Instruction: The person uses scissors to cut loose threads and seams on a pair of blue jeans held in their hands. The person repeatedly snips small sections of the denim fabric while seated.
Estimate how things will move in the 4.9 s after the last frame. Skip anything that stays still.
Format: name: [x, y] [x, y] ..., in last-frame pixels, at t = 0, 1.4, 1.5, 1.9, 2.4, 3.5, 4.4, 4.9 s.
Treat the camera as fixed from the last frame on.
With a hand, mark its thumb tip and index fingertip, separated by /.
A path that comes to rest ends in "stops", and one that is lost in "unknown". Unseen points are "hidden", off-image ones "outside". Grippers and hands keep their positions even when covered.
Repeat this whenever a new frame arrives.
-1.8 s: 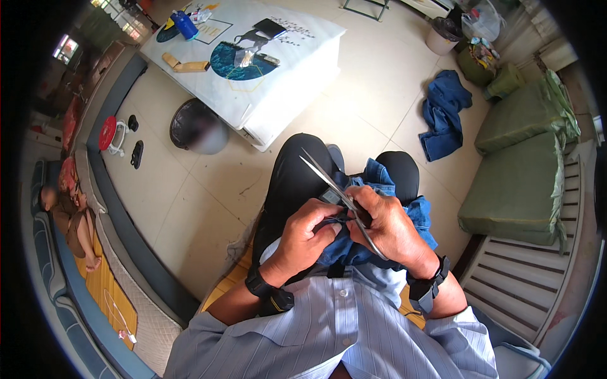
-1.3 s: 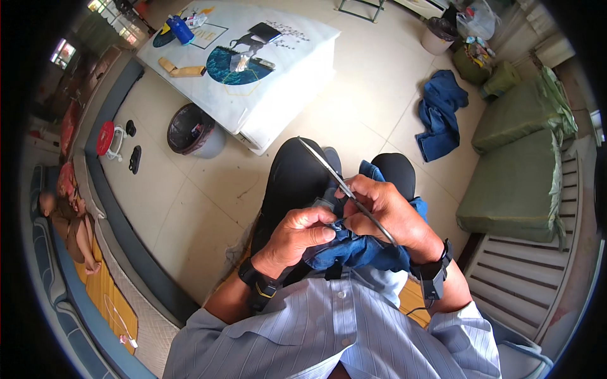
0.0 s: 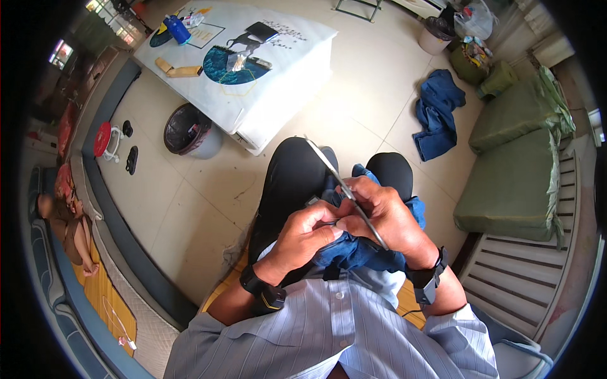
metal scissors: [349, 194] [347, 191] [350, 186] [364, 225] [357, 231] stops
blue jeans: [362, 244] [359, 242] [358, 242] [354, 226] [357, 220] [357, 216] [351, 223] [350, 219]
left hand: [340, 230]/[337, 229] [325, 228]/[329, 224] [326, 228]/[329, 224] [321, 222]/[321, 220] [321, 229]/[319, 214] [322, 228]/[324, 217] [318, 230]/[315, 221] [321, 228]/[317, 223]
right hand: [344, 222]/[340, 194] [338, 216]/[336, 192] [336, 212]/[336, 187] [373, 242]/[366, 216] [368, 246]/[366, 228] [366, 245]/[362, 227] [371, 237]/[364, 220] [372, 237]/[364, 222]

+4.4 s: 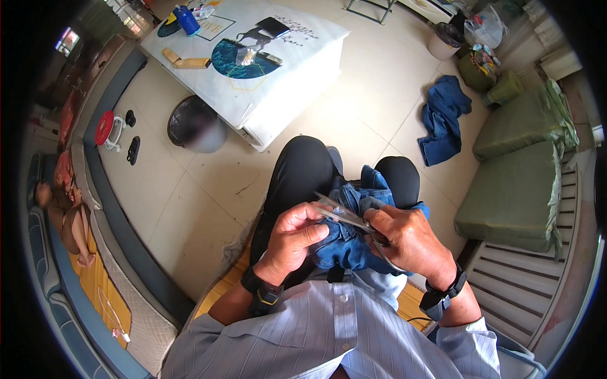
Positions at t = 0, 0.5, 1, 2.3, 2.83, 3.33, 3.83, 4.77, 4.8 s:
metal scissors: [366, 227] [362, 230] [362, 224] [369, 232] [368, 233] [365, 234] [368, 233] [374, 217] [374, 217]
left hand: [325, 231]/[322, 222] [328, 230]/[323, 224] [325, 229]/[324, 219] [325, 226]/[317, 215] [326, 228]/[320, 218] [325, 227]/[320, 217] [326, 227]/[320, 216] [309, 219]/[307, 219] [308, 219]/[306, 219]
right hand: [377, 240]/[371, 223] [378, 241]/[371, 225] [371, 240]/[365, 222] [386, 241]/[385, 230] [383, 240]/[382, 228] [380, 242]/[378, 230] [382, 243]/[378, 230] [376, 234]/[378, 217] [377, 233]/[378, 216]

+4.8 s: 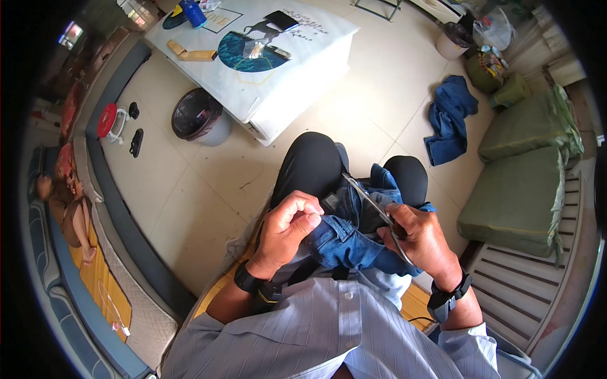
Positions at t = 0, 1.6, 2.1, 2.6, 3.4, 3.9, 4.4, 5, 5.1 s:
metal scissors: [384, 217] [378, 235] [386, 244] [380, 235] [380, 230] [381, 230] [380, 231] [379, 232] [385, 231]
blue jeans: [362, 226] [369, 218] [369, 219] [371, 216] [372, 215] [372, 216] [371, 215] [370, 216] [367, 224]
left hand: [318, 217]/[315, 217] [331, 224]/[332, 221] [331, 220]/[333, 216] [331, 217]/[334, 212] stops
right hand: [386, 233]/[388, 216] [397, 242]/[395, 228] [391, 259]/[391, 243] [397, 244]/[398, 230] [398, 237]/[397, 223] [400, 237]/[399, 224] [397, 238]/[395, 225] [397, 246]/[393, 227] [398, 245]/[395, 228]

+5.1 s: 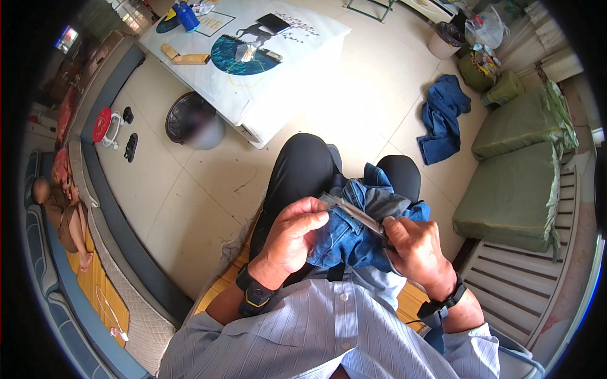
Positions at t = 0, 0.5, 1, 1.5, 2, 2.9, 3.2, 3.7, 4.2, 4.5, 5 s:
metal scissors: [378, 229] [387, 204] [379, 194] [382, 193] [407, 202] [399, 240] [388, 255] [367, 280] [362, 278] stops
blue jeans: [359, 223] [355, 226] [350, 225] [353, 231] [358, 228] [362, 226] [363, 228] [372, 226] stops
left hand: [323, 215]/[327, 210] [324, 220]/[323, 215] [310, 219]/[309, 210] [318, 229]/[324, 223] [314, 229]/[315, 223] [308, 241]/[314, 232] [316, 242]/[321, 236] [312, 241]/[316, 238] [314, 242]/[313, 234] stops
right hand: [391, 243]/[388, 226] [370, 239]/[374, 209] [362, 227]/[362, 200] [368, 221]/[365, 195] [382, 231]/[382, 200] [378, 271]/[378, 243] [373, 287]/[370, 264] [365, 298]/[358, 294] [361, 292]/[358, 298] [360, 293]/[356, 295] [360, 287]/[355, 293]

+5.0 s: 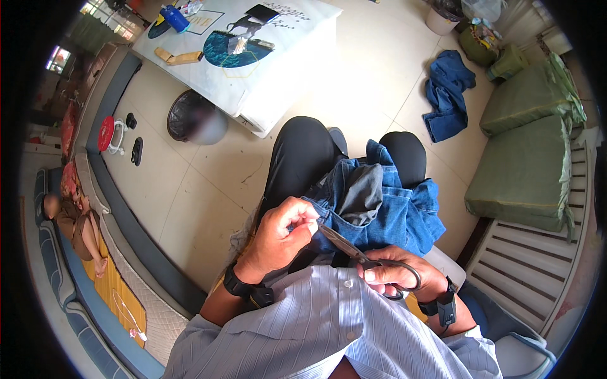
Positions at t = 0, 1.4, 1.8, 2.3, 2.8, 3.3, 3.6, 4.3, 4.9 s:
metal scissors: [365, 261] [386, 233] [401, 190] [402, 157] [404, 157] [386, 165] [390, 168] [392, 205] [390, 207]
blue jeans: [374, 206] [361, 206] [360, 196] [363, 197] [364, 201] [364, 202] [369, 200] [382, 198] [374, 200]
left hand: [312, 226]/[312, 219] [312, 222]/[316, 190] [334, 225]/[335, 189] [332, 214]/[340, 201] [342, 228]/[344, 205] [349, 233]/[342, 224] [349, 218]/[349, 203] [357, 218]/[370, 207] [350, 224]/[352, 215]
right hand: [363, 273]/[360, 279] [372, 264]/[370, 244] [374, 217]/[384, 188] [375, 185]/[382, 157] [391, 187]/[382, 156] [380, 203]/[365, 173] [369, 191]/[375, 162] [374, 232]/[377, 209] [374, 237]/[372, 206]

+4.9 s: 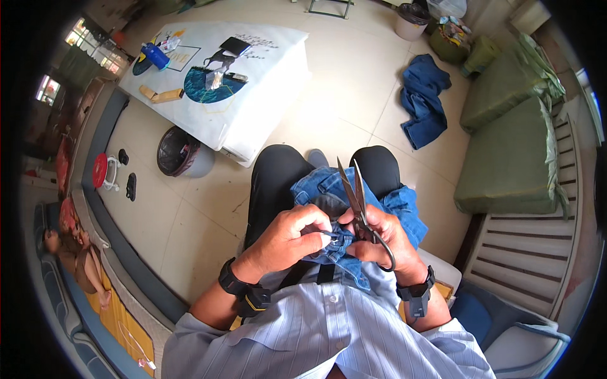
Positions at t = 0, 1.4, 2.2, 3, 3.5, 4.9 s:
metal scissors: [361, 220] [361, 209] [358, 215] [372, 243] [370, 246] [366, 248]
left hand: [324, 241]/[325, 232] [341, 241]/[338, 221] [335, 247]/[337, 236] [336, 245]/[337, 241] stops
right hand: [350, 250]/[343, 222] [356, 233]/[350, 209] [352, 242]/[345, 219] [382, 252]/[373, 232] [380, 256]/[374, 239] [374, 254]/[371, 241]

